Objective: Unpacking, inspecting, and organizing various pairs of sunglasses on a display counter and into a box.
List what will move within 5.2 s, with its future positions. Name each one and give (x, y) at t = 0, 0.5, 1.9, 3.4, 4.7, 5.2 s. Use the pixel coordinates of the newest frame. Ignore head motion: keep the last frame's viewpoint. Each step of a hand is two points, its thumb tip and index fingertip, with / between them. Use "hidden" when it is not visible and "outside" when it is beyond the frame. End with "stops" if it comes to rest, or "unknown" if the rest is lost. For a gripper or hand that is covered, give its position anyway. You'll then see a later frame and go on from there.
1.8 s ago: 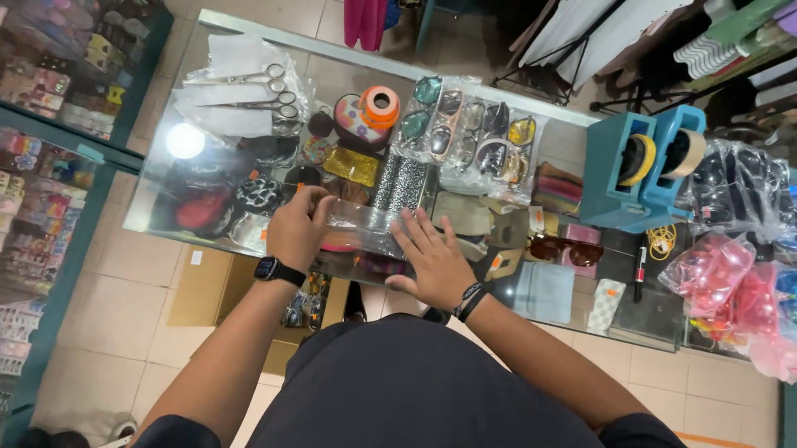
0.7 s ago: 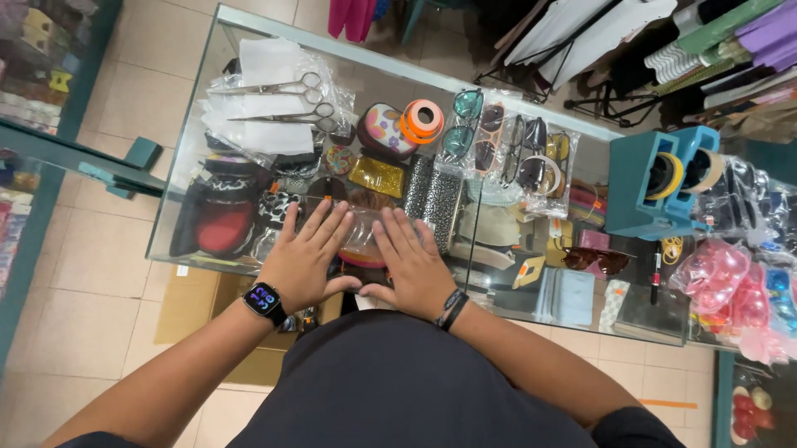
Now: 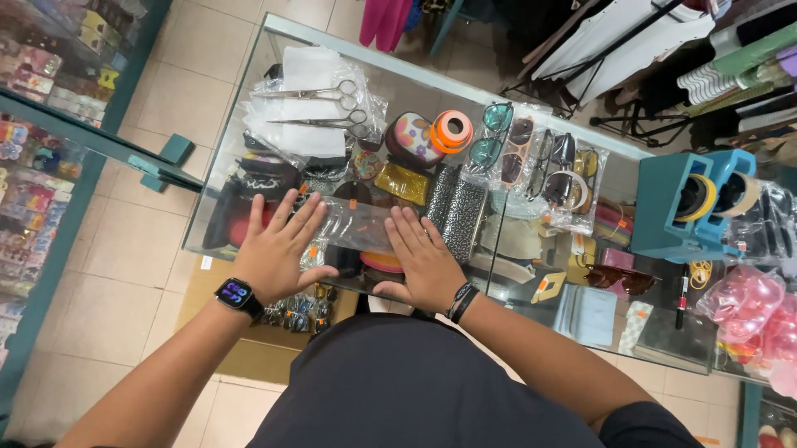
clear plastic sleeve: (355, 227) (301, 218) stops
yellow-lens sunglasses: (584, 180) (584, 180) (579, 255) (544, 251) (613, 310) (630, 317)
clear plastic sleeve: (583, 187) (583, 187) (582, 260) (545, 253) (536, 259) (549, 261)
left hand: (339, 273)/(324, 206) (268, 269)/(268, 194) (580, 231)/(574, 231) (533, 206)/(532, 188) (513, 233)/(507, 216) (528, 234)/(520, 216)
right hand: (372, 296)/(387, 221) (451, 225)/(458, 196) (649, 300)/(643, 287) (594, 286)/(590, 270) (650, 320)/(646, 316) (698, 314)/(700, 300)

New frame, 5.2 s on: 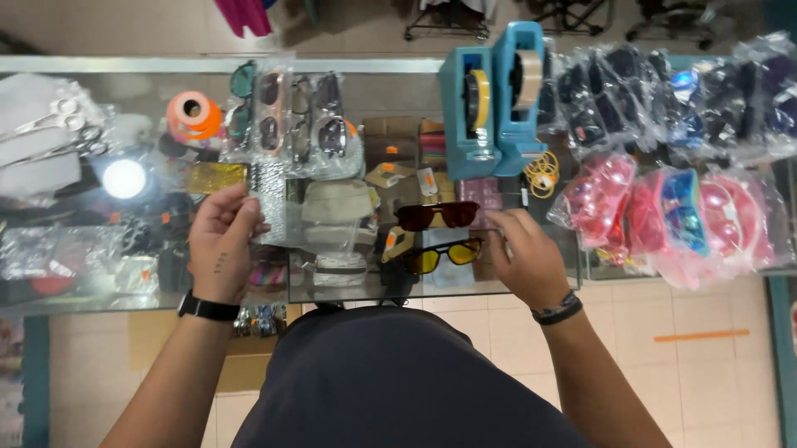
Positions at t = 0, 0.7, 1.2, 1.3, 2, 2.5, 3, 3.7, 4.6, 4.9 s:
clear plastic sleeve: (303, 224) (199, 281) (77, 256) (80, 251) (66, 259) (82, 256) (78, 252) (70, 250) stops
dark-lens aviator sunglasses: (330, 116) (330, 116) (330, 116) (330, 116) (330, 116) (330, 116) (330, 116) (330, 116) (309, 193) (304, 187)
clear plastic sleeve: (330, 123) (330, 123) (330, 123) (330, 123) (330, 123) (330, 123) (330, 123) (330, 123) (312, 195) (310, 193)
left hand: (254, 205)/(242, 187) (86, 279)/(106, 262) outside outside (6, 252)/outside (34, 265)/(3, 227) (8, 252)/outside (290, 232)/(297, 221) (226, 152)/(238, 137) (232, 167)/(242, 159)
right hand: (492, 233)/(487, 217) (199, 299)/(199, 284) (75, 268)/(84, 245) (65, 266)/(75, 235) outside (74, 328)/(26, 279) (164, 206)/(192, 185) (368, 125)/(384, 108) (344, 203)/(349, 199) (349, 217)/(350, 200)

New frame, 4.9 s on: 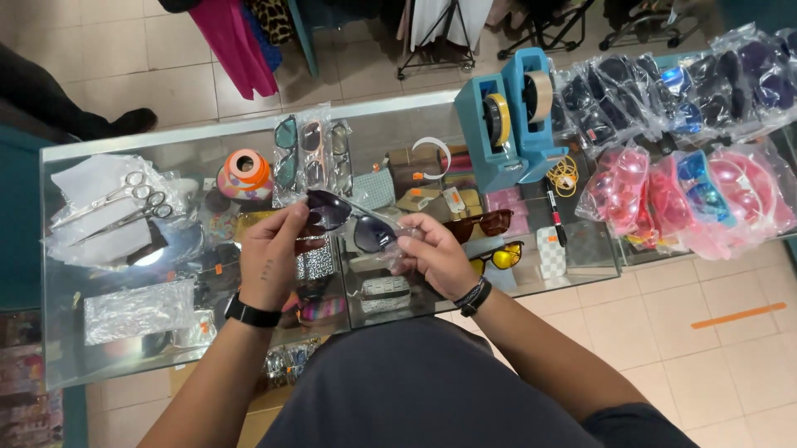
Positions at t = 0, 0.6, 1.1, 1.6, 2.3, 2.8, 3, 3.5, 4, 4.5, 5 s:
dark-lens aviator sunglasses: (351, 221) (320, 214) (303, 239) (298, 247) (298, 238) (319, 235) (351, 239) (449, 281) (492, 285) (493, 269) (493, 269)
clear plastic sleeve: (357, 225) (327, 217) (308, 239) (302, 247) (298, 239) (318, 236) (348, 240) (445, 281) (401, 257) (369, 265) (367, 278)
left hand: (302, 209)/(307, 202) (264, 211)/(271, 206) (226, 218)/(225, 233) (230, 231)/(235, 217) (224, 229)/(228, 231) (255, 219)/(259, 221) (293, 220)/(296, 222) (411, 252)/(411, 255) (360, 240)/(355, 231) (326, 261)/(323, 249) (368, 296)/(331, 241)
right hand: (403, 240)/(399, 225) (381, 241)/(384, 233) (361, 239)/(363, 220) (353, 255)/(338, 240) (347, 252)/(349, 232) (369, 244)/(369, 215) (398, 249)/(398, 222) (501, 285)/(495, 272) (542, 285)/(535, 277) (531, 257)/(529, 248) (380, 289)/(368, 256)

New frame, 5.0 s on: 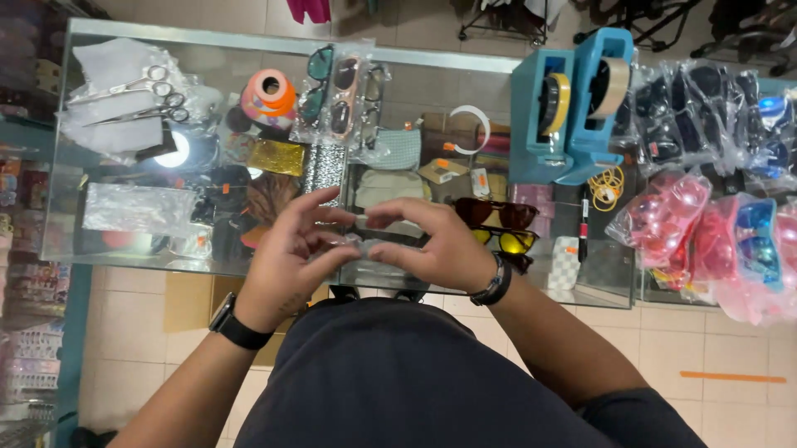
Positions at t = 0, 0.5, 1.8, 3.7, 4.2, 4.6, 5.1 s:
clear plastic sleeve: (361, 236) (241, 235) (135, 213) (141, 204) stops
black-framed pale-lens glasses: (372, 108) (372, 108) (372, 108) (372, 108) (372, 108) (372, 108) (392, 119)
clear plastic sleeve: (371, 113) (371, 113) (371, 113) (371, 113) (371, 113) (371, 113) (393, 123)
left hand: (357, 255)/(333, 187) (199, 236)/(191, 205) (46, 194)/(33, 184) (15, 176)/(24, 164) (312, 136)/(308, 125) (404, 158)/(380, 113) (399, 146)/(382, 126)
right hand: (370, 251)/(366, 214) (198, 243)/(192, 186) (146, 232)/(153, 186) outside unknown

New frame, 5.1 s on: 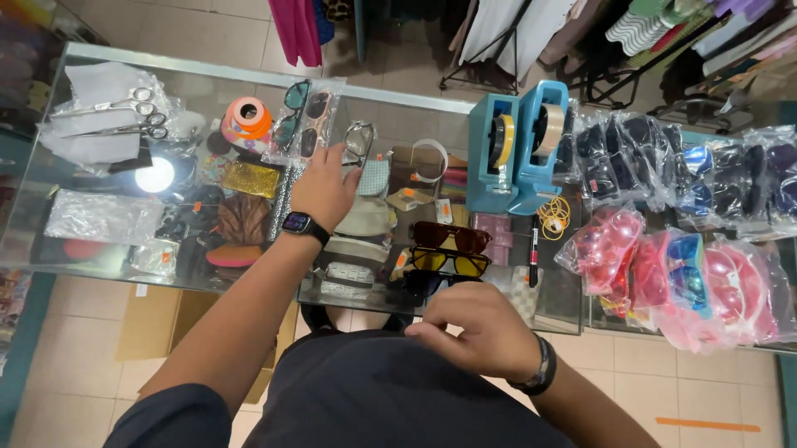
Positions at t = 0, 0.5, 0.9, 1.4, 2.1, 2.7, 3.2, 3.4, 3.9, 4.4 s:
black-framed pale-lens glasses: (356, 149) (352, 189) (318, 199) (286, 212) (260, 209) (247, 212) (246, 217) (250, 215) (248, 217) (254, 217)
clear plastic sleeve: (356, 153) (358, 195) (327, 204) (300, 217) (279, 213) (268, 214) (270, 219) (275, 217) (276, 219) (284, 220)
left hand: (359, 173)/(344, 154) (352, 197)/(352, 200) (303, 201)/(311, 198) (233, 179)/(246, 174) (202, 185)/(218, 185) (195, 196)/(211, 196) (202, 199)/(218, 200) (209, 200)/(223, 201) (214, 197)/(229, 197) (219, 198)/(232, 195)
right hand: (409, 329)/(428, 336) (393, 260)/(398, 239) (367, 234)/(363, 223) (343, 230)/(343, 232) (328, 234)/(323, 222) (310, 235)/(300, 220) (301, 234)/(301, 219) (304, 229)/(303, 220) (311, 243)/(298, 230) (323, 230)/(313, 212)

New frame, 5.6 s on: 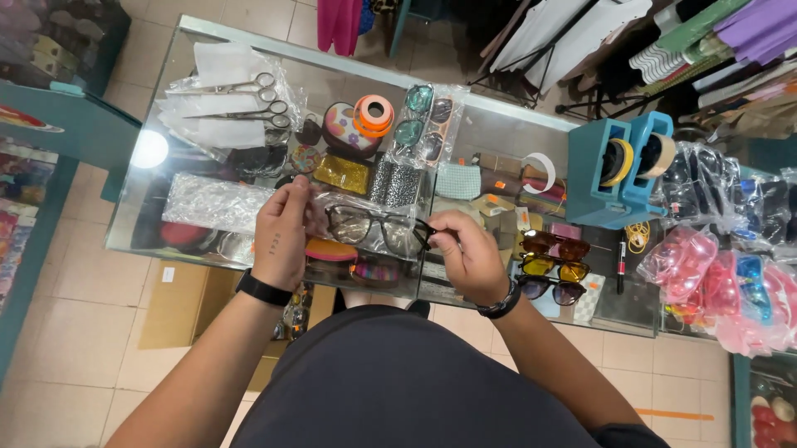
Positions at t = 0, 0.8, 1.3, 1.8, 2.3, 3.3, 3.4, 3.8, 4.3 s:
black-framed pale-lens glasses: (377, 230) (401, 213) (364, 206) stops
clear plastic sleeve: (364, 227) (275, 186) (311, 225) (340, 262) (318, 250) (326, 206) (326, 205) (313, 208) (275, 216)
left hand: (304, 180)/(321, 192) (212, 130)/(223, 146) (312, 188)/(307, 179) (326, 224)/(329, 223) (284, 194)/(293, 202) (261, 195)/(266, 195) (259, 192)/(264, 194) (264, 176)/(276, 185) (215, 183)/(218, 182)
right hand: (436, 230)/(434, 226) (451, 230)/(449, 226) (396, 237)/(404, 205) (326, 265)/(332, 255) (325, 278)/(323, 264) (366, 222)/(371, 214) (367, 221)/(371, 213) (360, 213)/(353, 219) (334, 223)/(330, 224)

